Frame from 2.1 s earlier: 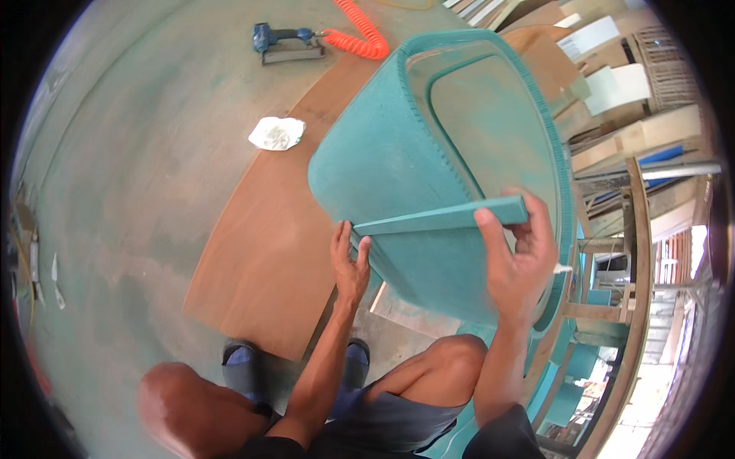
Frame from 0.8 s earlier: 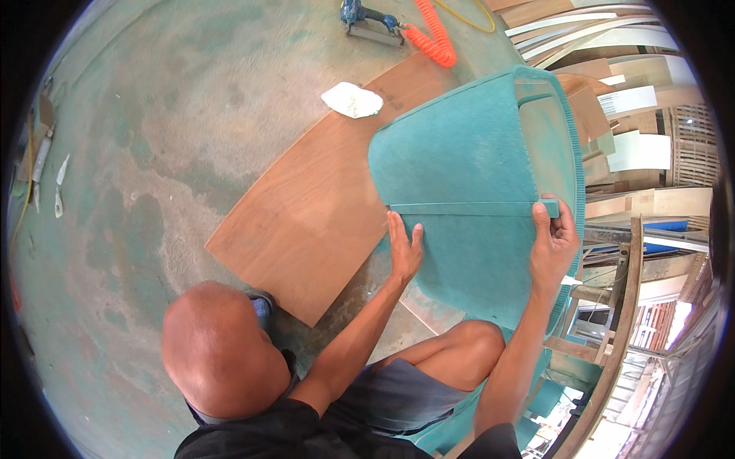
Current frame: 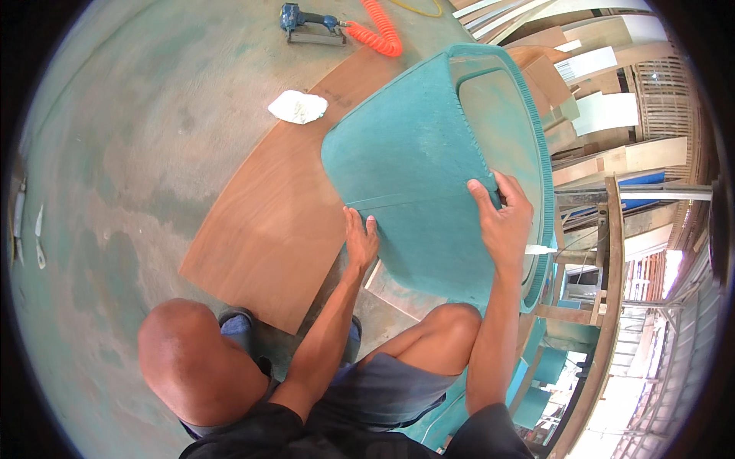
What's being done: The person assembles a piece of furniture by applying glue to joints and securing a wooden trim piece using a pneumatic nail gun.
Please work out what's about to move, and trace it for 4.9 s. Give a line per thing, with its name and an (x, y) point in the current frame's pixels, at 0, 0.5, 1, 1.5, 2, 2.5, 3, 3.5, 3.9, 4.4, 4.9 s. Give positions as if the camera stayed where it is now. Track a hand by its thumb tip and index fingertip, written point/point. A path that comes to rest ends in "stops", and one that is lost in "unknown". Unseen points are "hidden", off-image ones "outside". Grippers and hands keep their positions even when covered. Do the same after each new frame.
teal wooden trim strip: (423, 197) (421, 199) (426, 201) (428, 197) (427, 203) (415, 196) (415, 191) (407, 196) (403, 229) (378, 237) (402, 242)
left hand: (370, 217)/(351, 207) (374, 215)/(352, 206) (367, 206)/(348, 203) (369, 207)/(349, 204) (380, 222)/(358, 206) (357, 220)/(339, 201) (366, 229)/(346, 201) (348, 220)/(337, 202) (326, 209)/(327, 209) (347, 209)/(353, 210) (353, 209)/(358, 213)
right hand: (473, 183)/(487, 172) (485, 186)/(493, 173) (487, 198)/(495, 183) (490, 196)/(495, 186) (506, 195)/(509, 186) (491, 186)/(497, 175) (480, 187)/(491, 175) (468, 184)/(481, 177) (415, 247)/(431, 229) (396, 251)/(412, 235) (422, 259)/(443, 243)

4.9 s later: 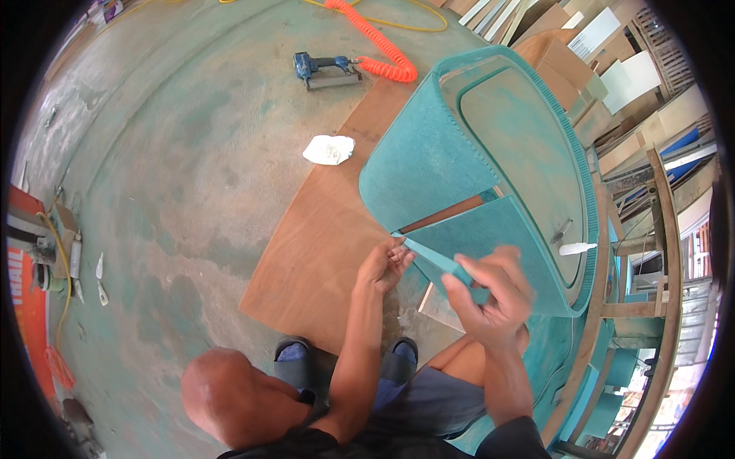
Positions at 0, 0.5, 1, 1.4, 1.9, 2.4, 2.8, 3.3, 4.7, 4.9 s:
teal wooden trim strip: (436, 262) (343, 261) (309, 256) (247, 260) (236, 262) (238, 266) (251, 264) (177, 221) (196, 224) (197, 223)
white plastic glue bag: (328, 149) (328, 149) (328, 149) (328, 149) (323, 170) (312, 252) (372, 269) (363, 259) (353, 240) (354, 239)
left hand: (395, 237)/(401, 240) (301, 221)/(323, 213) (275, 234)/(289, 228) (231, 261)/(236, 251) (224, 263)/(227, 258) (222, 268)/(224, 258) (231, 261)/(233, 251) (155, 234)/(167, 198) (177, 236)/(184, 209) (179, 234)/(184, 207)
right hand: (441, 276)/(457, 259) (409, 365)/(407, 344) (389, 269)/(381, 235) (329, 164)/(347, 166) (335, 172)/(340, 163) (306, 237)/(315, 232) (400, 245)/(389, 234) (393, 245)/(377, 235) (379, 236)/(375, 230) (380, 234)/(376, 227)

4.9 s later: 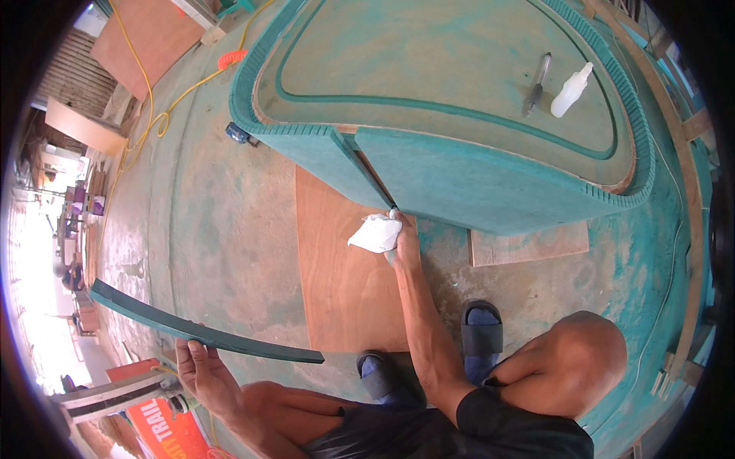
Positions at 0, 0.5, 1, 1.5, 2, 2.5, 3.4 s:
white plastic glue bag: (376, 233) (375, 232) (374, 233) (373, 234) (356, 234) (328, 225) (343, 287)
right hand: (396, 211)/(390, 207) (397, 210)/(391, 207) (398, 210)/(391, 206) (392, 207)/(385, 203) (385, 196)/(379, 194) (367, 178)/(354, 172) (371, 219)/(336, 213)

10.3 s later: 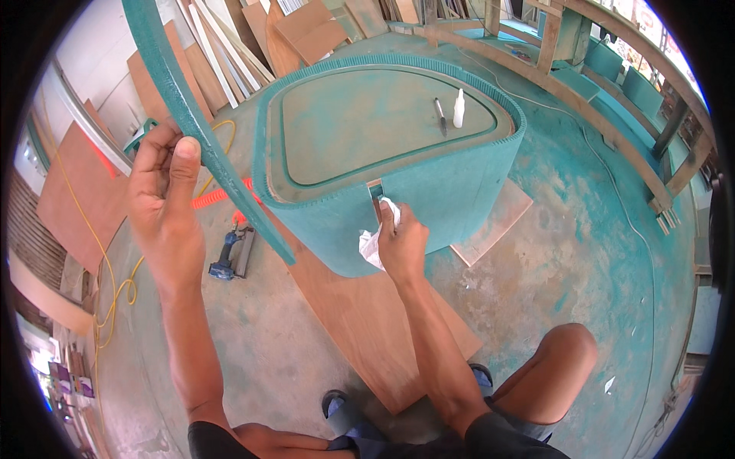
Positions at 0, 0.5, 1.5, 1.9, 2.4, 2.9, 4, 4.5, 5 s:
teal wooden trim strip: (197, 129) (183, 138) (166, 177) (223, 153) (376, 216) (359, 238) (358, 232) stops
white plastic glue bag: (373, 243) (363, 244) (389, 320) (338, 334) (354, 328) stops
left hand: (182, 139)/(187, 122) (170, 148)/(176, 132) (112, 154)/(123, 132) (204, 148)/(204, 137) (395, 249)/(376, 243) (388, 249)/(373, 249) (385, 236)/(371, 243) (381, 232)/(370, 237) (385, 231)/(371, 235)
right hand: (385, 203)/(388, 217) (382, 200)/(386, 216) (394, 285)/(393, 297) (349, 313)/(350, 317) (413, 290)/(407, 291) (389, 274)/(387, 269) (393, 266)/(387, 271) (389, 268)/(388, 270) (384, 270)/(390, 266)

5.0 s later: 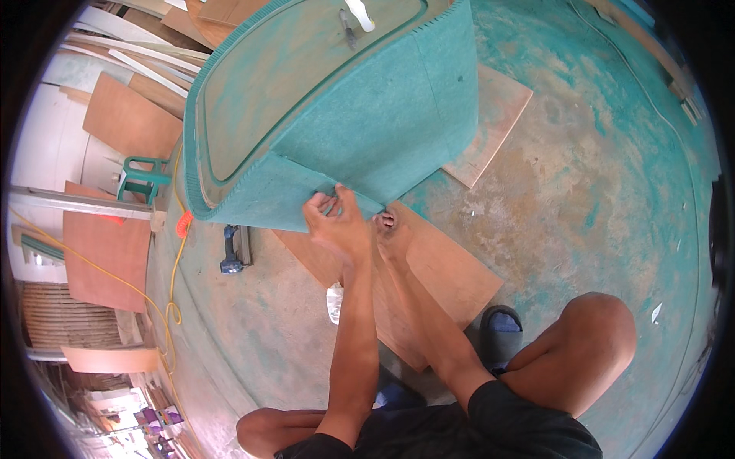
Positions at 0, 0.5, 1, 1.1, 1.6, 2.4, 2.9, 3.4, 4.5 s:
teal wooden trim strip: (326, 184) (323, 184) (329, 181) (330, 182) (328, 175) (321, 182) (329, 181) (375, 163) (334, 183)
left hand: (340, 184)/(327, 194) (338, 184)/(327, 195) (335, 186)/(326, 211) (335, 186)/(326, 212) (332, 180)/(320, 207) (260, 153)/(258, 148) (268, 150)/(260, 144) (279, 142)/(272, 139) (271, 149)/(264, 144)

